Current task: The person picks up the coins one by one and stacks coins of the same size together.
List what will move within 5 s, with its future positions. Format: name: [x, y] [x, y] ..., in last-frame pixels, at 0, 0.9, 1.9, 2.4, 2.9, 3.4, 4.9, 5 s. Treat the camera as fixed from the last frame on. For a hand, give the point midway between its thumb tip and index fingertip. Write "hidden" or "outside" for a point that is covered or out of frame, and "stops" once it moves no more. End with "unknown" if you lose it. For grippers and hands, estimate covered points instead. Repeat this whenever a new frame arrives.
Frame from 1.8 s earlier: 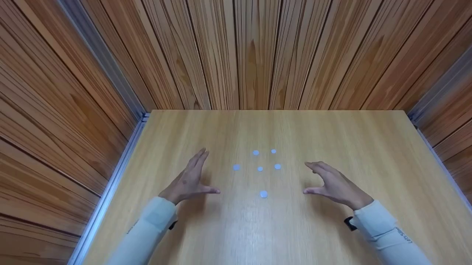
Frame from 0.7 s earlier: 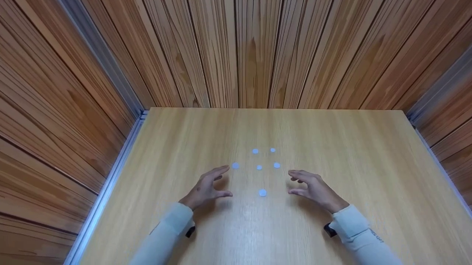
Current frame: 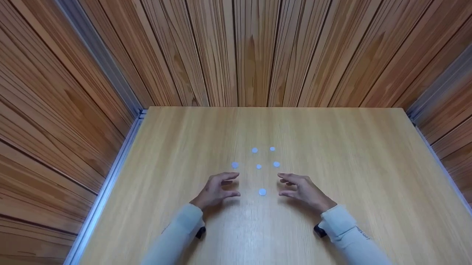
large silver coin: [262, 192] [262, 192] [262, 192] [262, 192] [256, 195] [249, 198] [243, 203] [243, 203]
left hand: [243, 185] [255, 188] [264, 190] [263, 191] [259, 194] [251, 196] [240, 189] [240, 186]
right hand: [282, 186] [273, 188] [266, 191] [266, 192] [260, 196] [253, 199] [246, 203] [246, 202]

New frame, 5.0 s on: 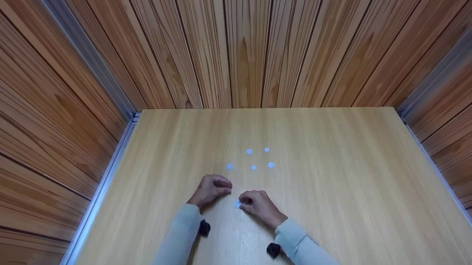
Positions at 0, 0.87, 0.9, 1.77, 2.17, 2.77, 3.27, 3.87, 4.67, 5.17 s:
large silver coin: [229, 166] [229, 166] [229, 166] [230, 166] [230, 169] [230, 170] [230, 171] [228, 174] [227, 184] [229, 189]
left hand: [235, 187] [231, 168] [231, 167] [233, 166] [233, 168] [235, 171] [234, 173] [232, 175] [230, 185] [232, 191]

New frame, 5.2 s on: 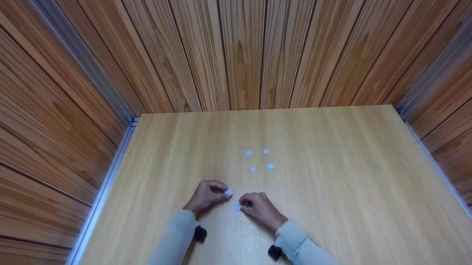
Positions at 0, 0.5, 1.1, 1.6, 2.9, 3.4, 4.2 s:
large silver coin: [229, 192] [232, 200] [233, 204] [234, 206] stops
left hand: [232, 193] [234, 201] [237, 205] [238, 208] [241, 206] stops

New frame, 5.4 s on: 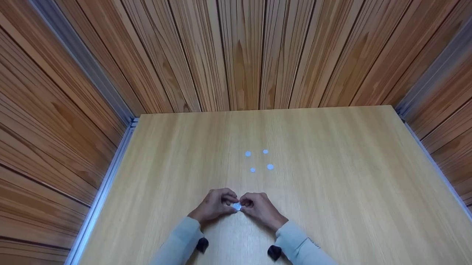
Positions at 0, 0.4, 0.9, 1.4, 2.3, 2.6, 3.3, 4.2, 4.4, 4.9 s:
right hand: [243, 207] [243, 207] [245, 205] [249, 195] [257, 167] [260, 159] [255, 154] [251, 153] stops

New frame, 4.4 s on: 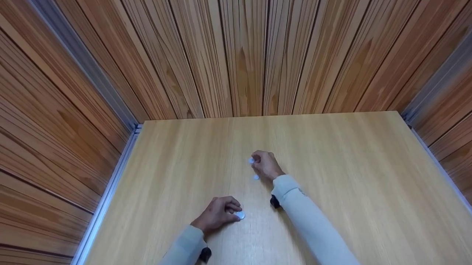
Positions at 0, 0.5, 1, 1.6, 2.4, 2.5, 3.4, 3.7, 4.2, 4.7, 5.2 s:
medium silver coin: [251, 160] [250, 162] [251, 163] [251, 164] [254, 166] [254, 167] [266, 177] [267, 186] [266, 197] [264, 205] [263, 213]
right hand: [255, 161] [253, 161] [253, 165] [255, 163] [258, 165] [259, 166] [272, 177] [273, 185] [272, 195] [268, 205] [266, 213]

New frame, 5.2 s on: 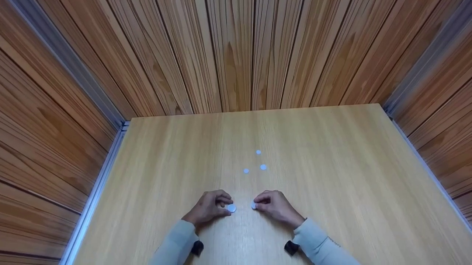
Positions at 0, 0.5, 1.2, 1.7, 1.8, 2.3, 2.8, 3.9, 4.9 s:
left hand: [235, 207] [235, 207] [235, 206] [235, 206] [235, 205] [242, 205] [248, 206] [254, 206] [254, 206]
right hand: [257, 205] [255, 208] [255, 210] [254, 209] [255, 209] [254, 209] [255, 209] [266, 186] [268, 164]

